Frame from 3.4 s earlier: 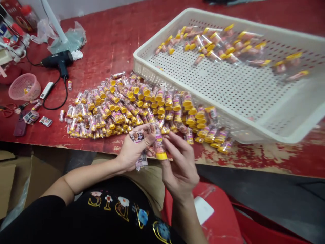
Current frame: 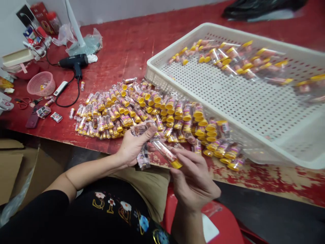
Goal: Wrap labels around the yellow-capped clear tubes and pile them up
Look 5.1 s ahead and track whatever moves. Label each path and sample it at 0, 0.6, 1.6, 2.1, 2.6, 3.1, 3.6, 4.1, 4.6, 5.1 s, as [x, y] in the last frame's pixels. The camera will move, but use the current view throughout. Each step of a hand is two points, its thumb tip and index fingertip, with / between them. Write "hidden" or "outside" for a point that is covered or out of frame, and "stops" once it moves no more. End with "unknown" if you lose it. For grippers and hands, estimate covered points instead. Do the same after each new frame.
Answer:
bunch of printed label sleeves: [142, 148] [147, 154] [141, 151] [101, 141] [99, 131] [96, 120] [145, 129] [149, 139] [149, 146] [150, 146]
yellow-capped clear tube: [168, 154] [171, 144] [164, 143] [110, 118] hidden hidden hidden hidden hidden hidden
yellow-capped clear tube: hidden hidden hidden hidden hidden hidden [173, 113] [202, 138] [187, 153] [180, 146]
left hand: [161, 126]/[156, 132] [176, 144]/[170, 141] [168, 149]/[163, 126] [110, 120]/[107, 114] unknown
right hand: [169, 164]/[178, 154] [171, 158]/[180, 149] [165, 153]/[171, 153] unknown

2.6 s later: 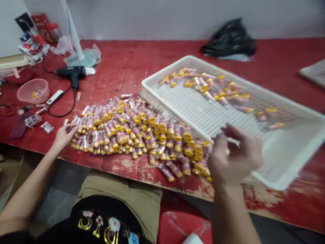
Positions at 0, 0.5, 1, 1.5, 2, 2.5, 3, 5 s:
bunch of printed label sleeves: [98, 150] [96, 140] [145, 154] [149, 165] [150, 175] [150, 173] [152, 178] [146, 143]
yellow-capped clear tube: hidden hidden [172, 142] [197, 168] [184, 184] [178, 176] [177, 175] hidden
right hand: [210, 132]/[217, 123] [160, 88]/[163, 87] [162, 136]/[160, 139] [180, 167]/[191, 149] [172, 177]/[188, 171] [167, 184]/[189, 175] [179, 183]/[194, 182] [175, 119]/[174, 119]

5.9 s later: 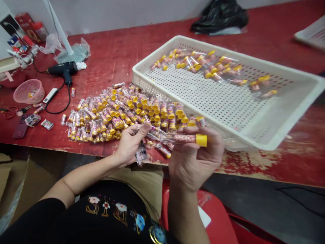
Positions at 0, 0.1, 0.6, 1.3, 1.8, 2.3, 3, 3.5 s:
bunch of printed label sleeves: [140, 149] [141, 150] [138, 149] [143, 156] [141, 154] [141, 154] [94, 101] [116, 107]
yellow-capped clear tube: [189, 139] [186, 146] [160, 147] [159, 145] [156, 142] [157, 143] hidden hidden
left hand: [157, 124]/[148, 133] [157, 125]/[150, 133] [157, 128]/[154, 122] [171, 151]/[166, 146] [168, 148]/[157, 130] [165, 146]/[155, 123] [109, 99]/[104, 92] [118, 92]/[112, 84]
right hand: [187, 144]/[198, 132] [176, 148]/[193, 138] [161, 156]/[168, 143] [163, 151]/[170, 153] [161, 150]/[164, 152] [160, 149]/[164, 150] [200, 88]/[201, 81] unknown

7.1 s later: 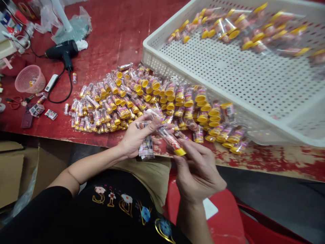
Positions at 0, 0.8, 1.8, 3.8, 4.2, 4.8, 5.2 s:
bunch of printed label sleeves: [146, 144] [150, 150] [147, 154] [150, 126] [144, 136] [147, 143] [144, 140]
yellow-capped clear tube: hidden hidden hidden [188, 115] [190, 123] [192, 134] [176, 135]
left hand: [166, 119]/[161, 119] [175, 129]/[175, 135] [176, 141]/[167, 145] [167, 97]/[159, 104] [160, 104]/[149, 114] [164, 112]/[158, 122] [163, 111]/[153, 120]
right hand: [171, 154]/[181, 144] [164, 153]/[185, 143] [169, 146]/[176, 143] [161, 108]/[160, 113] unknown

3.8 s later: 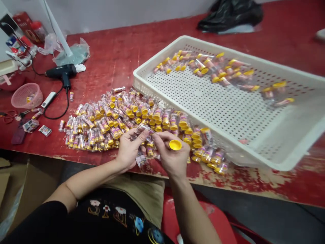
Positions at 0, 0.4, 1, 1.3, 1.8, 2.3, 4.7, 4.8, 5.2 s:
bunch of printed label sleeves: [141, 152] [135, 161] [138, 168] [136, 165] [136, 169] [137, 169] [127, 161] [127, 159] [132, 165]
yellow-capped clear tube: [173, 144] [174, 151] [177, 163] [163, 163] [157, 163] [153, 154] hidden hidden hidden
yellow-capped clear tube: hidden hidden hidden hidden hidden hidden [152, 147] [155, 154] [156, 167]
left hand: [154, 129]/[148, 131] [148, 135]/[140, 140] [152, 141]/[148, 147] [150, 141]/[144, 145] [155, 156]/[151, 148] [159, 160]/[153, 142] [135, 133]/[132, 139] [133, 132]/[130, 139] [142, 139]/[140, 142]

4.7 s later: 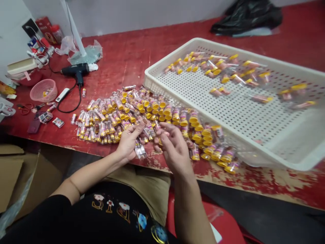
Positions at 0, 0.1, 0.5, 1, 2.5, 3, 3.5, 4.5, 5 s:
bunch of printed label sleeves: [139, 148] [139, 147] [144, 152] [145, 155] [137, 155] [147, 142] [142, 144] [143, 149] [147, 151]
yellow-capped clear tube: [165, 136] [168, 142] [169, 153] [162, 140] hidden hidden hidden hidden hidden
yellow-capped clear tube: [215, 91] [215, 91] [215, 91] [215, 91] [206, 91] [204, 106] [200, 139] [168, 148] [166, 137]
left hand: [149, 121]/[144, 129] [147, 120]/[142, 129] [155, 126]/[152, 132] [166, 140]/[160, 128] [146, 135]/[144, 132] [158, 119]/[151, 124] [151, 118]/[146, 127] [163, 135]/[156, 131] [169, 141]/[162, 125]
right hand: [159, 135]/[156, 130] [161, 144]/[164, 131] [162, 153]/[169, 142] [164, 154]/[171, 141] [193, 94]/[192, 93] unknown

